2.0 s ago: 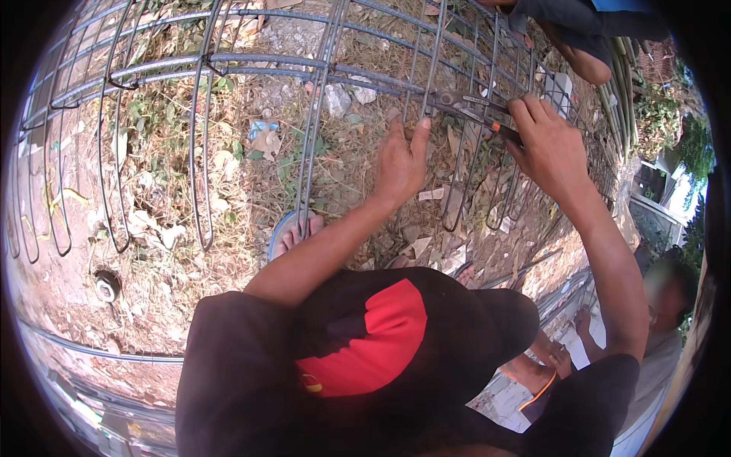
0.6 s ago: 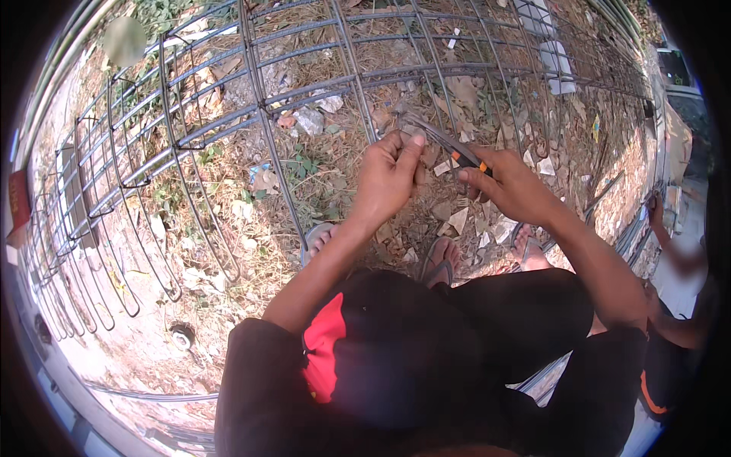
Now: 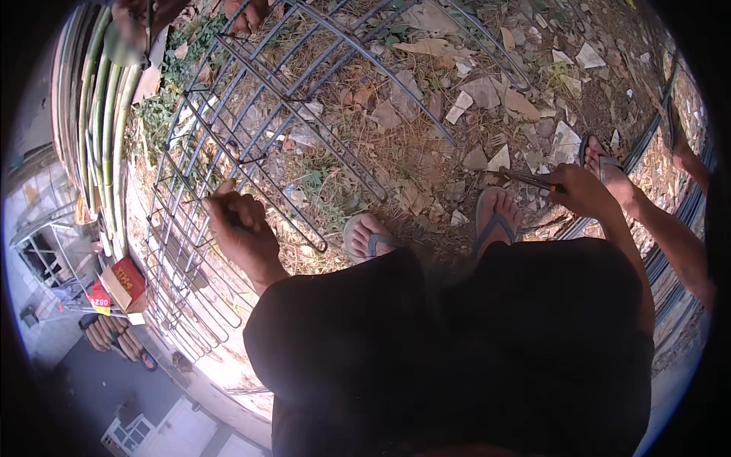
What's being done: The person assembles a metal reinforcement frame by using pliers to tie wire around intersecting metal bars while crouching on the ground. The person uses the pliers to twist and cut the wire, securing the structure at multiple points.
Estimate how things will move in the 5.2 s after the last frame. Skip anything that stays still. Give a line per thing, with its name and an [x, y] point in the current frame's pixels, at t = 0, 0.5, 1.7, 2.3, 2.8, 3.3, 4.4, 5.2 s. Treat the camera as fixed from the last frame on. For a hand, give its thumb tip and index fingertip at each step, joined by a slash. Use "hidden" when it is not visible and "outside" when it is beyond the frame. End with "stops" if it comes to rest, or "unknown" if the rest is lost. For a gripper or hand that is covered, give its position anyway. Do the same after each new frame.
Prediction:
thin tie wire: hidden [263, 3] [293, 116] [296, 102] stops
right hand: [552, 199]/[540, 178] outside/[195, 7] [339, 87]/[332, 81] [329, 87]/[317, 85] [323, 94]/[311, 89] [320, 95]/[321, 91] [309, 104]/[314, 98] [317, 110]/[320, 103]

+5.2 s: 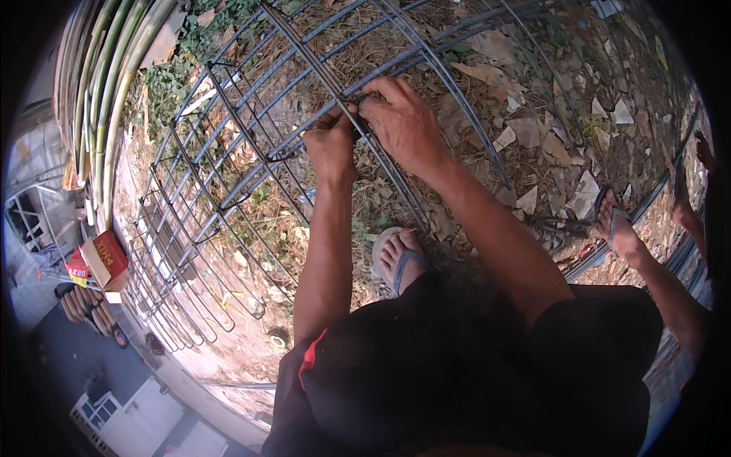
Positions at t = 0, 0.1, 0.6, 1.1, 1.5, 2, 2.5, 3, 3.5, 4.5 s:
pliers with black and orange handles: [562, 225] [562, 225] [562, 225] [562, 225] [562, 225] [562, 225] [558, 226] [524, 241] [391, 167] [371, 147]
left hand: [351, 106]/[352, 106] [352, 108]/[353, 107] [351, 107]/[352, 106] [349, 105]/[350, 106] [350, 105]/[356, 106] [370, 115]/[382, 117] [395, 121]/[403, 122] [394, 127]/[407, 127] [391, 133]/[421, 115] [403, 127]/[424, 119]
right hand: [366, 116]/[371, 110] [363, 109]/[366, 102] [361, 89]/[364, 92] [364, 110]/[377, 134] [448, 200]/[432, 155] [550, 228]/[554, 204] [565, 231]/[568, 217] [550, 228]/[542, 222] [443, 149]/[442, 141] [439, 139]/[438, 110]

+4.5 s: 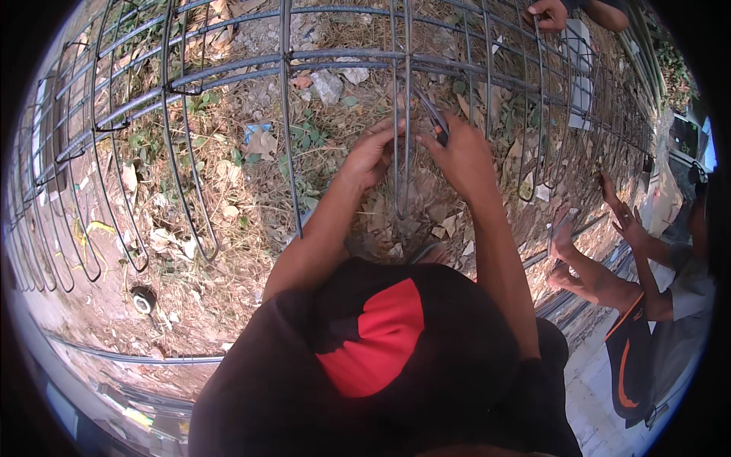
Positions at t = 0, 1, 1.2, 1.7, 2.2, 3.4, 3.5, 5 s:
pliers with black and orange handles: [434, 118] [485, 127] [479, 127] [453, 116] [451, 116] [473, 108] [477, 108] [490, 93]
thin tie wire: [408, 62] [408, 62] [408, 62] [388, 59] [373, 61] [372, 65] [373, 65] [407, 64]
left hand: [395, 113]/[410, 116] [418, 102]/[389, 99] [410, 95]/[387, 101] [362, 91]/[374, 93] [411, 102]/[414, 98] [433, 98]/[432, 112] [434, 99]/[434, 113] [440, 96]/[435, 118]
right hand: [429, 141]/[439, 118] [426, 140]/[441, 115] [425, 135]/[444, 109] [408, 125]/[417, 120] [386, 141]/[388, 128] [416, 152]/[415, 132] [418, 156]/[413, 138] [427, 142]/[427, 139]

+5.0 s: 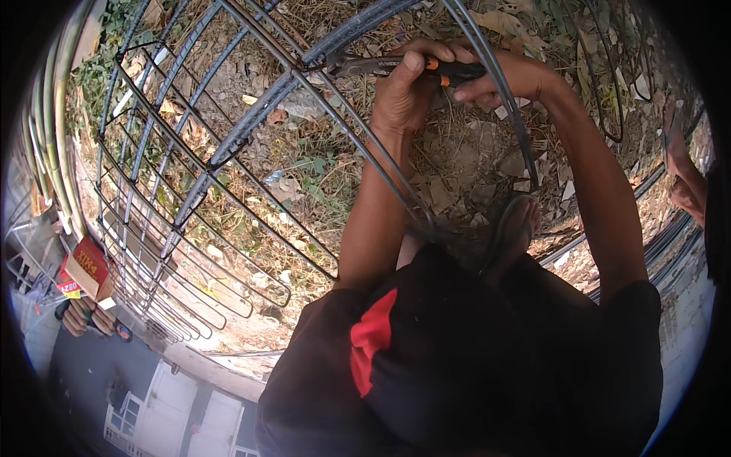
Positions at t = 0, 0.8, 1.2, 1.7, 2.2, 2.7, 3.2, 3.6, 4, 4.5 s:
pliers with black and orange handles: [402, 67] [394, 77] [419, 80] [466, 112] [490, 129] [500, 186] [476, 202] [470, 241] [452, 262] [490, 294]
left hand: [413, 46]/[435, 71] [390, 51]/[417, 82] [401, 67]/[413, 58] [424, 89]/[430, 91] [436, 128]/[439, 123] [468, 146]/[469, 114] [414, 176]/[416, 167] [404, 245]/[402, 233] [349, 335]/[358, 325] [345, 264]/[344, 254]
right hand: [454, 93]/[458, 84] [448, 123]/[451, 97] [442, 106]/[448, 105] [489, 148]/[475, 130] [500, 166]/[491, 147] [514, 218]/[505, 199] [504, 217]/[488, 208] [498, 239]/[475, 233] [477, 228]/[457, 225] [522, 248]/[499, 245]

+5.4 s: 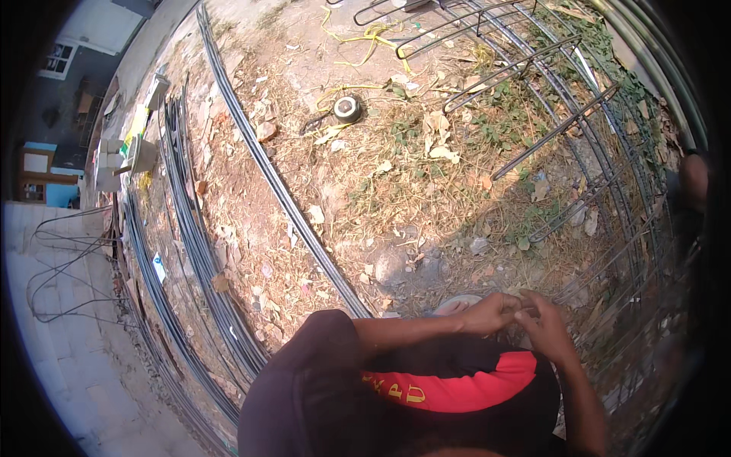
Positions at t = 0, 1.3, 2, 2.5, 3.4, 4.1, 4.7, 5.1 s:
thin tie wire: [517, 304] [576, 272] [577, 298] [645, 317] [631, 429] [602, 449] [649, 403] hidden
left hand: [520, 318]/[513, 322] [543, 292]/[535, 285] [568, 288]/[559, 282] [625, 308]/[623, 330] [615, 436]/[594, 407] [591, 453]/[591, 407] [649, 40]/outside unknown
right hand: [519, 314]/[523, 297] [602, 283]/[612, 259] [593, 317]/[590, 306] [658, 324]/[657, 308] [634, 435]/[634, 429] outside/[612, 448] [638, 415]/[647, 396] unknown

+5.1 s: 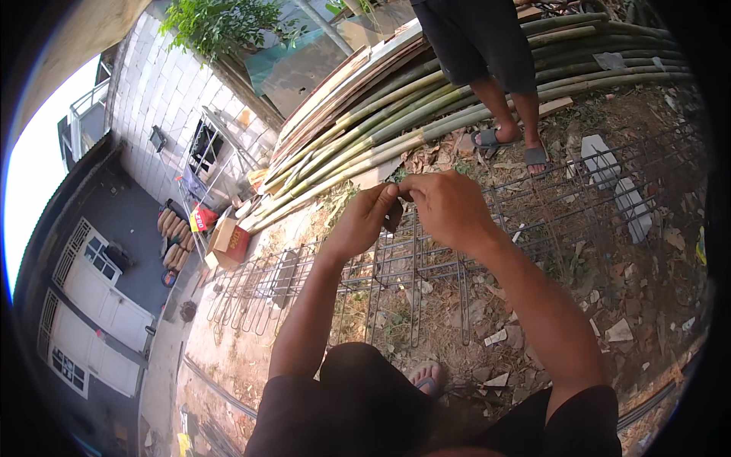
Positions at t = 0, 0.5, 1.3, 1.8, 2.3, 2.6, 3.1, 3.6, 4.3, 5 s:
thin tie wire: [399, 189] [415, 168] [455, 223] [470, 245] [474, 250] [470, 262] [456, 246] [464, 268] [457, 266] [464, 261]
left hand: [396, 188]/[405, 200] [390, 202]/[404, 195] [458, 270]/[469, 287] [457, 269]/[474, 283] [456, 270]/[463, 278] [463, 271]/[465, 271] [445, 267]/[448, 271] [465, 256]/[466, 269] [457, 261]/[459, 263] [459, 264]/[459, 261]
right hand: [416, 196]/[407, 196] [445, 168]/[432, 167] [481, 141]/[479, 149] [481, 232]/[476, 234] [490, 230]/[487, 228] [481, 243]/[478, 245] [475, 225]/[475, 228] [472, 285]/[467, 274] [467, 280]/[466, 275] [472, 259]/[473, 255]

